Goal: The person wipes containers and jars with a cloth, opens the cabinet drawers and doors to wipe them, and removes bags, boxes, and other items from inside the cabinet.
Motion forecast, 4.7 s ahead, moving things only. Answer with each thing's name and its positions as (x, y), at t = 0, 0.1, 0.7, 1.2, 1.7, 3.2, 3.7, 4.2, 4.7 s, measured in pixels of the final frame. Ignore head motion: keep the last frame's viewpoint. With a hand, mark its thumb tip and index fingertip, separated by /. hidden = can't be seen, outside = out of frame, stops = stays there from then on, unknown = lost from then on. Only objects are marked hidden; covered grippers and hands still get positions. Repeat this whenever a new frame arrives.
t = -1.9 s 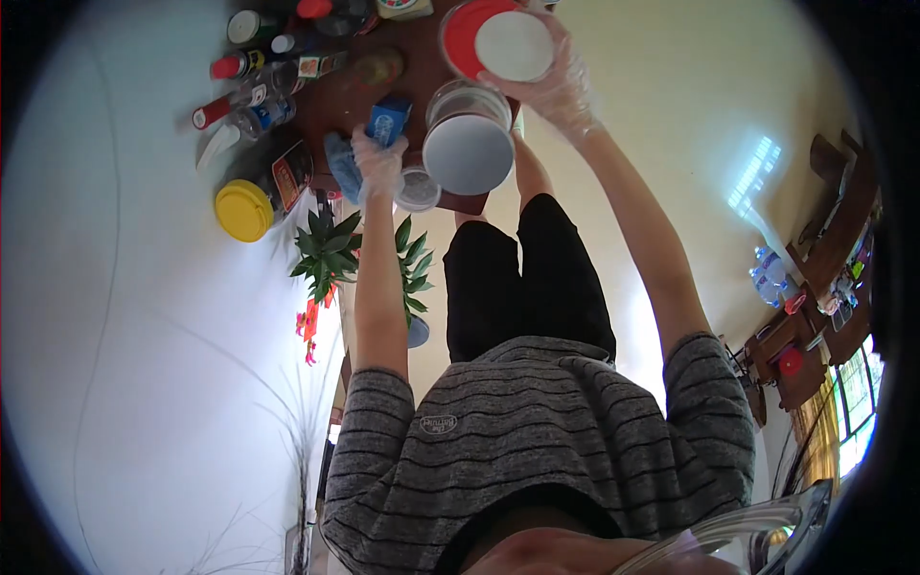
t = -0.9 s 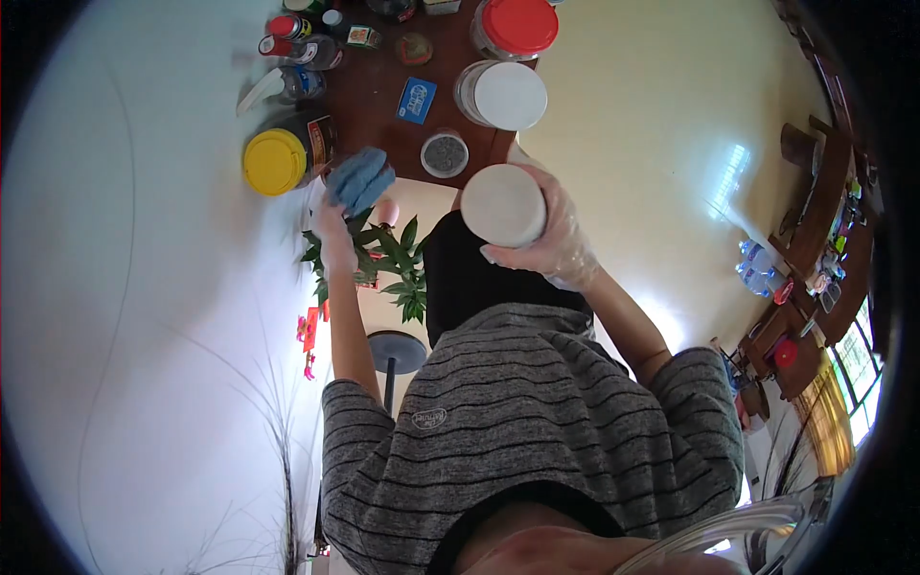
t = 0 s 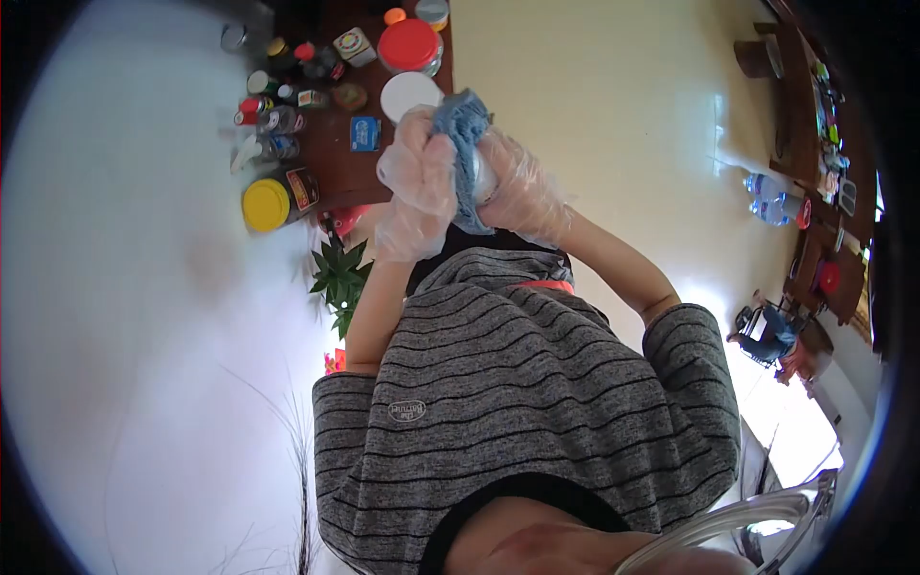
white plastic tub with label: (477, 172) (499, 170) (671, 137) (723, 71) outside hidden hidden outside outside
blue cloth: (464, 147) (511, 132) (761, 97) (792, 48) hidden (519, 39) (479, 78) (482, 93) (505, 99)
wooden cabinet door: hidden hidden hidden hidden hidden hidden (441, 119) (447, 129) (467, 134)
left hand: (449, 135)/(449, 110) (470, 102)/(457, 85) (689, 72)/(695, 66) (729, 2)/(723, 8) outside (508, 62)/(509, 53) (460, 88)/(452, 101) (450, 99)/(439, 104) (487, 107)/(478, 111)
right hand: (462, 196)/(462, 130) (488, 194)/(491, 128) (675, 159)/(686, 117) (729, 85)/(722, 54) outside outside (461, 72)/(450, 70) (454, 93)/(441, 89) (494, 86)/(482, 82)

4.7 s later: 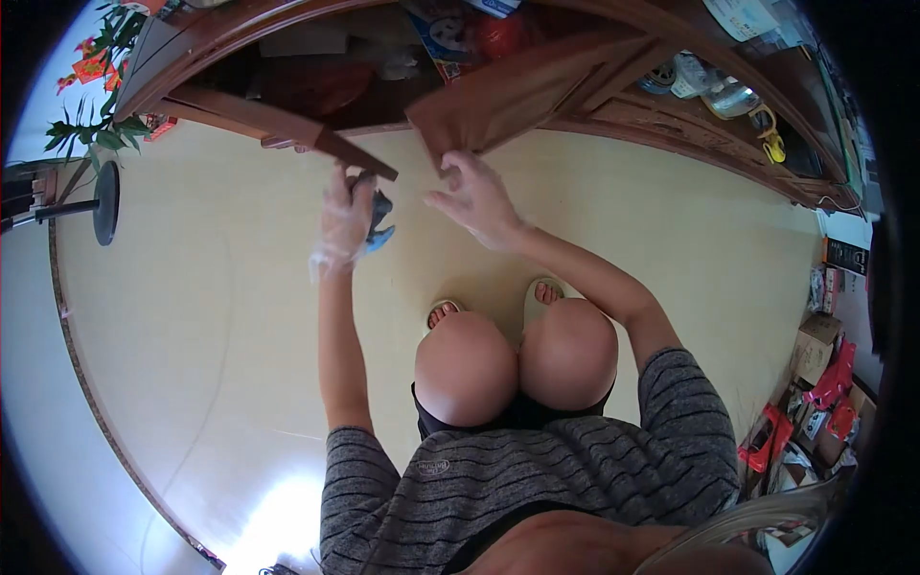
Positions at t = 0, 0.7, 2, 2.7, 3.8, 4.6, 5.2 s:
blue cloth: (375, 216) (272, 292) (386, 237) (562, 219) (668, 165) stops
wooden cabinet door: (280, 126) (227, 184) (274, 126) (323, 83) stops
wooden cabinet door: (517, 93) (629, 161) (516, 75) (538, 71) stops
wooden drawer: (762, 168) (762, 168) (762, 168) (762, 168) (758, 171) (769, 201) (786, 205)
left hand: (369, 181)/(362, 161) (244, 274)/(244, 265) (387, 198)/(363, 163) (566, 187)/(557, 161) (664, 125)/(663, 128) (671, 124)/(667, 131) (669, 129)/(669, 134)
right hand: (432, 198)/(446, 167) (595, 259)/(604, 245) (406, 155)/(430, 149) (707, 162)/(699, 147) (757, 164)/(755, 166) (771, 199)/(762, 196) (741, 198)/(755, 198)

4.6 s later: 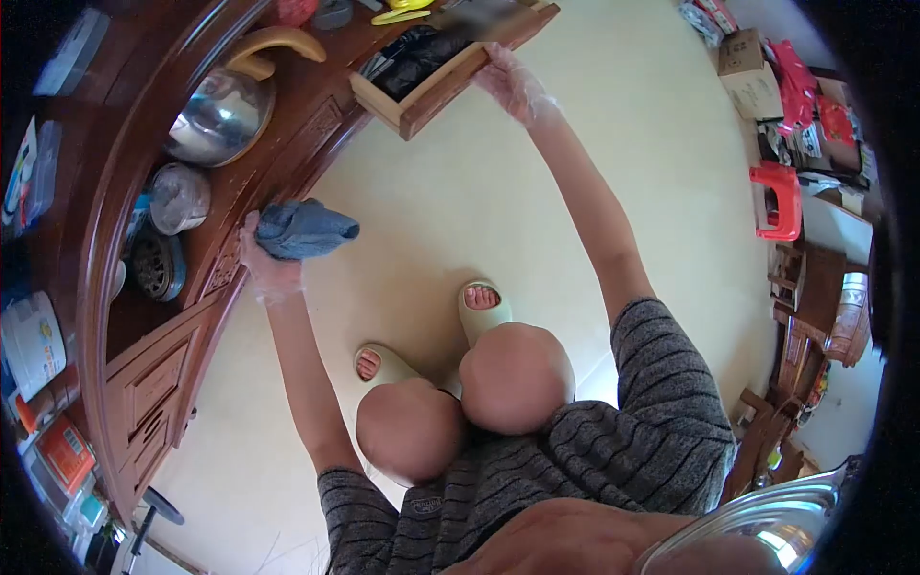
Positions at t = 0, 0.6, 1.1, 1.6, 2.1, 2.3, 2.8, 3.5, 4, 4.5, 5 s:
blue cloth: (305, 229) (306, 231) (302, 242) (285, 276) (283, 290) (283, 306) (308, 329) (311, 327) (319, 350) (304, 329) (288, 306)
wooden drawer: (467, 69) (463, 70) (393, 63) (419, 41) stops
wooden drawer: (273, 184) (273, 184) (273, 184) (273, 184) (267, 205) (284, 217) (302, 232) (309, 221) (314, 228) (313, 234) (295, 211)
left hand: (247, 216)/(264, 207) (253, 220)/(266, 210) (251, 231)/(259, 212) (237, 272)/(243, 255) (232, 285)/(237, 266) (246, 296)/(249, 280) (273, 303)/(278, 293) (275, 301)/(282, 286) (286, 318)/(281, 301) (282, 305)/(276, 284) (262, 283)/(255, 264)
right hand: (491, 43)/(481, 50) (417, 131)/(458, 80) (375, 82)/(400, 41) (249, 209)/(251, 209) (251, 193)/(260, 195) (272, 216)/(279, 213) (319, 269)/(319, 260) (219, 298)/(225, 257) (267, 341)/(260, 332) (331, 239)/(335, 224) (307, 228)/(311, 206)

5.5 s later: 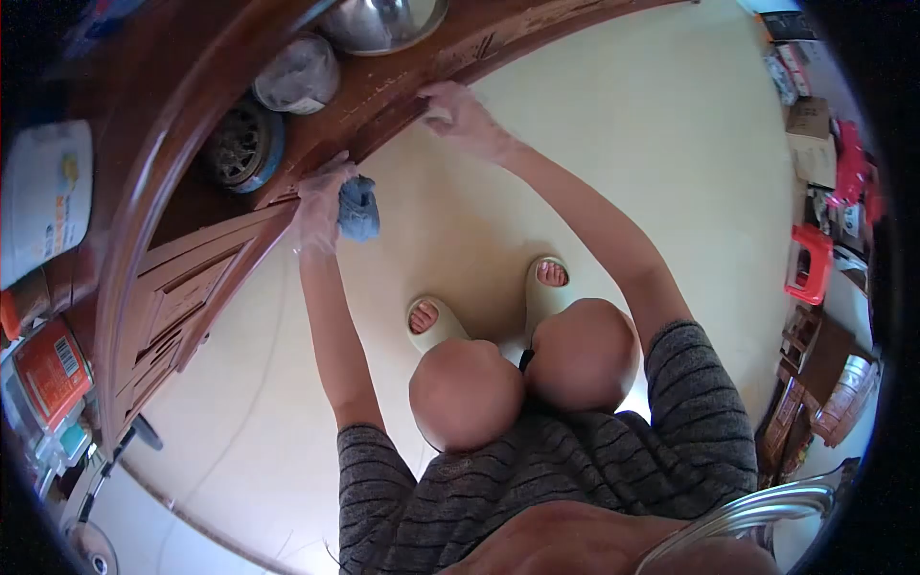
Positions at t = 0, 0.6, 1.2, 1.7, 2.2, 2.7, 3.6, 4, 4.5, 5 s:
blue cloth: (358, 208) (321, 266) (437, 219) (458, 197) (531, 211) (540, 188) (557, 148) (559, 137) (572, 137) (574, 140)
wooden drawer: (388, 115) (366, 118) stops
left hand: (354, 169)/(352, 155) (314, 235)/(317, 205) (442, 186)/(444, 156) (474, 161)/(459, 146) (527, 176)/(506, 162) unknown
right hand: (424, 122)/(427, 98) (585, 120)/(582, 113) (678, 75)/(672, 67) (713, 31)/(706, 26) outside unknown

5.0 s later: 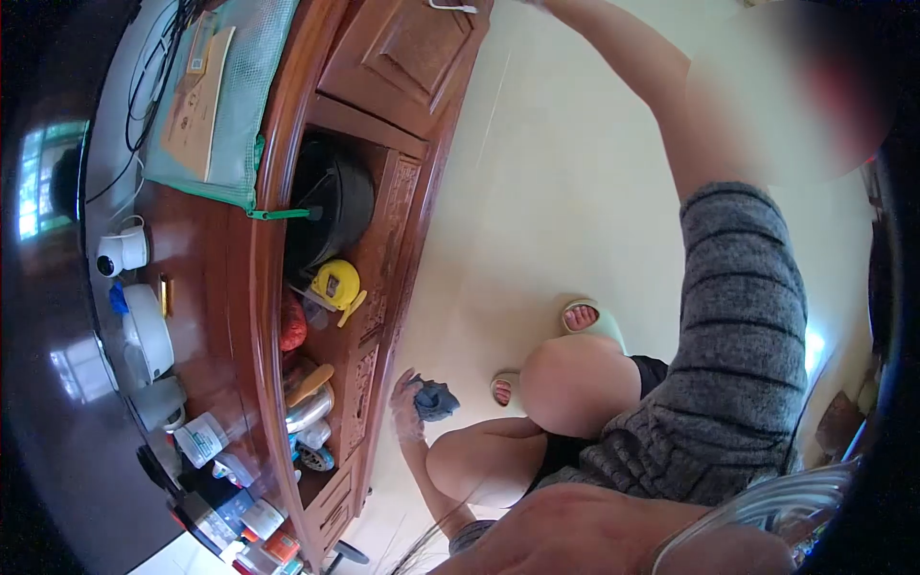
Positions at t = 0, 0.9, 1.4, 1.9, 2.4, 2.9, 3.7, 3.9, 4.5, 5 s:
blue cloth: (440, 381) (444, 381) (439, 399) (447, 388) (444, 394) (447, 396) (432, 417) (427, 425) (415, 421) (414, 445)
wooden cabinet door: hidden hidden hidden hidden hidden hidden outside outside outside (447, 13)
wooden cabinet door: (405, 57) (459, 114) (449, 150) (446, 157) (448, 156) (471, 100) (406, 89) stops

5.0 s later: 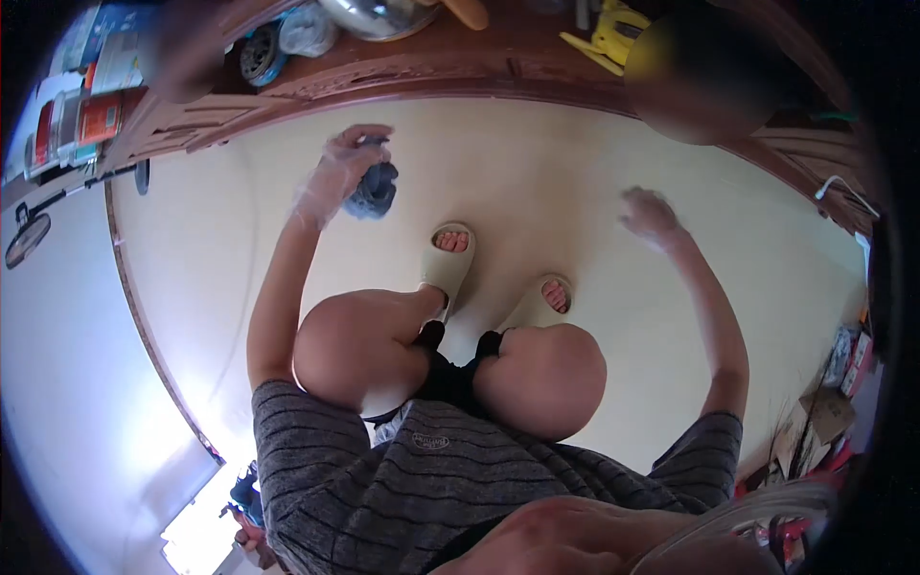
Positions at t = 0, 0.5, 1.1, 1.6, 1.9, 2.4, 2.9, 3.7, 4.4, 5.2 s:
blue cloth: (371, 187) (337, 212) (310, 193) (186, 209) (150, 179) (122, 191) (129, 183) (103, 149) (105, 134) (105, 134)
wooden cabinet door: hidden hidden (164, 141) (164, 141) (164, 141) (164, 141) (164, 141) (164, 141) (161, 138) (165, 184)
wooden cabinet door: (194, 118) (194, 118) (194, 118) (194, 118) (194, 118) (194, 118) (194, 118) (206, 114) (200, 134) (254, 157)
left hand: (386, 156)/(393, 136) (340, 199)/(348, 178) (307, 178)/(316, 153) (154, 198)/(153, 187) (103, 192)/(106, 182) (98, 224)/(101, 204) (92, 197)/(101, 186) (96, 157)/(92, 153) (175, 130)/(185, 136) (169, 229)/(170, 231)
right hand: (623, 221)/(627, 202) (481, 340)/(467, 317) (477, 351)/(479, 336) (228, 210)/(228, 193) (186, 153)/(192, 128) (177, 153)/(185, 131) (178, 160)/(173, 135) (182, 160)/(180, 132) (191, 204)/(193, 183) (231, 236)/(245, 220)

